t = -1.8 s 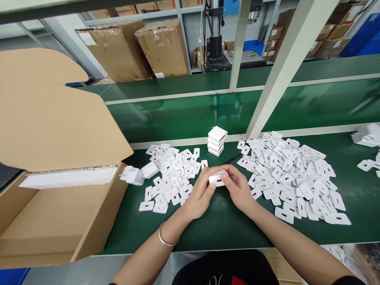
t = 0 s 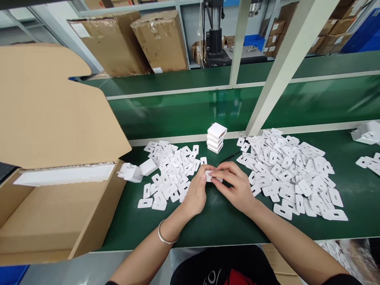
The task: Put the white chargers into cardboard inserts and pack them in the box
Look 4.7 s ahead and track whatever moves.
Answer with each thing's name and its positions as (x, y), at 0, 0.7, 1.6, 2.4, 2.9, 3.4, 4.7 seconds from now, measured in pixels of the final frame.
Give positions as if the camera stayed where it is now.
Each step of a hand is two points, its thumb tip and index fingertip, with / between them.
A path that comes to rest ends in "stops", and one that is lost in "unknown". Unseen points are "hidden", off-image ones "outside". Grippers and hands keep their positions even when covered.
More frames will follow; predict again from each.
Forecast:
white slotted cover plate: (213, 177) (214, 175) (213, 180) (224, 170) (217, 171) (213, 174) (212, 179)
left hand: (204, 171)/(215, 172) (202, 172)/(213, 170) (207, 178)/(216, 170) (198, 171)/(211, 167) (200, 171)/(212, 167) (207, 174)/(212, 167) (204, 173)/(216, 170)
right hand: (215, 178)/(207, 176) (215, 177)/(207, 176) (213, 176)/(210, 168) (226, 170)/(223, 171) (220, 171)/(218, 168) (217, 173)/(213, 173) (214, 174)/(213, 172)

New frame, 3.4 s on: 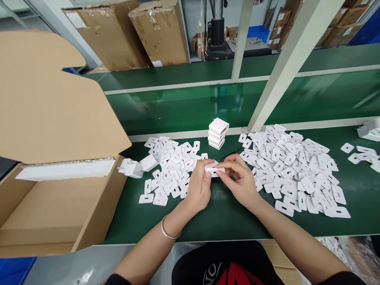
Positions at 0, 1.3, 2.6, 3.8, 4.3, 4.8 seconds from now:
white USB charger: (213, 169) (214, 172) (200, 160) (209, 166) stops
white slotted cover plate: (215, 170) (214, 175) (216, 170) (214, 179) stops
white slotted cover plate: hidden hidden hidden (232, 151) (214, 164) (212, 167)
left hand: (209, 170)/(213, 163) (205, 169)/(218, 166) (192, 158)/(200, 155) (196, 163)/(211, 162) (200, 162)/(213, 161) (207, 164)/(212, 161)
right hand: (219, 170)/(214, 169) (216, 170)/(214, 168) (218, 168)/(216, 165) (236, 150)/(227, 148) (219, 170)/(206, 167) (219, 171)/(209, 159)

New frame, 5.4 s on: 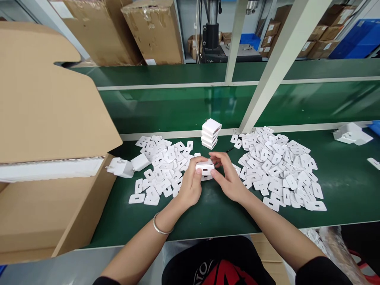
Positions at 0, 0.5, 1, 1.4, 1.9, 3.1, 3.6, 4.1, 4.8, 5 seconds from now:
left hand: (199, 166)/(207, 161) (203, 169)/(209, 162) (201, 166)/(211, 161) (204, 168)/(213, 164) (202, 162)/(213, 166) (202, 166)/(214, 164) (205, 171)/(212, 164) (206, 170)/(217, 168) (207, 171)/(215, 161) (203, 167)/(214, 160)
right hand: (209, 168)/(207, 155) (211, 165)/(204, 160) (210, 165)/(205, 162) (210, 164)/(206, 164) (211, 162)/(209, 169) (212, 161)/(210, 169) (208, 169)/(209, 167) (208, 168)/(208, 167) (208, 167)/(207, 162) (208, 165)/(206, 161)

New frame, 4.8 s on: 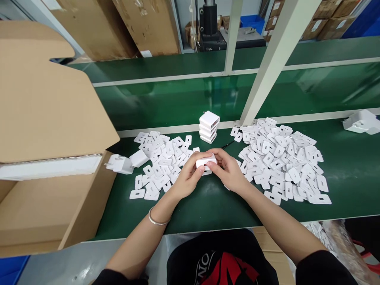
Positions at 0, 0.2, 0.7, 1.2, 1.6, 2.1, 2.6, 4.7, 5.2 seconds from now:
white USB charger: (206, 162) (205, 162) (202, 159) (203, 161) (203, 164) (203, 163) (205, 161) outside outside
left hand: (204, 166)/(212, 155) (199, 162)/(212, 154) (198, 160)/(209, 150) (199, 161)/(210, 153) (198, 162)/(211, 157) (194, 161)/(210, 156) (201, 167)/(209, 154) outside outside
right hand: (205, 162)/(204, 156) (205, 160)/(203, 155) (205, 154)/(202, 152) (205, 155)/(206, 153) (202, 159)/(211, 164) (205, 156)/(213, 165) (203, 163)/(209, 163) (210, 155)/(215, 151) (205, 164)/(207, 160)

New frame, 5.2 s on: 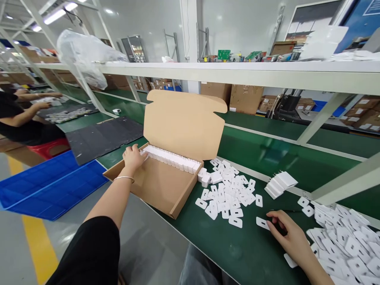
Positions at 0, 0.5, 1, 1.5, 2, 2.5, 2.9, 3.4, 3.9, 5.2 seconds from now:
white slotted cover plate: (263, 223) (266, 226) (274, 224) (314, 222) (281, 222) (279, 223) (279, 224) (277, 222) (281, 230) (280, 230)
white USB charger: (287, 180) (287, 180) (286, 185) (280, 202) (281, 220) (281, 221) (282, 223) (280, 221) (285, 224) (283, 227)
left hand: (147, 152)/(138, 146) (219, 189)/(224, 180) (286, 192)/(288, 180) (273, 195)/(278, 199) (273, 212)/(278, 218) (278, 219)/(284, 218) (276, 217)/(286, 219) (277, 217)/(285, 218) (282, 227)/(289, 222) (277, 222)/(287, 222)
right hand: (267, 221)/(267, 218) (268, 229)/(267, 227) (276, 228)/(278, 225) (314, 226)/(312, 217) (284, 228)/(280, 216) (289, 221)/(278, 215) (289, 221)/(280, 217) (285, 219)/(277, 215) (284, 228)/(280, 215) (290, 223)/(279, 221)

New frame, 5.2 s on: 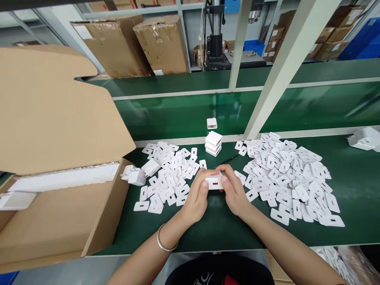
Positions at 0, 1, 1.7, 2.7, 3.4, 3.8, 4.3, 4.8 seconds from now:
white USB charger: (214, 138) (217, 141) (223, 172) (222, 175) (221, 179) (218, 178) (221, 176) (216, 177)
white slotted cover plate: hidden (236, 176) (228, 172) (223, 184) (222, 190) (219, 184) (221, 180) hidden
left hand: (205, 181)/(219, 173) (218, 149)/(213, 135) (216, 162)/(225, 170) (222, 186)/(220, 165) (214, 190)/(229, 177) (212, 181)/(226, 176) (220, 181)/(225, 170) (217, 185)/(213, 171)
right hand: (219, 174)/(215, 175) (238, 177)/(237, 177) (227, 175)/(221, 165) (228, 181)/(221, 166) (220, 188)/(220, 169) (223, 179)/(218, 171) (219, 179)/(218, 168) (219, 185)/(215, 169)

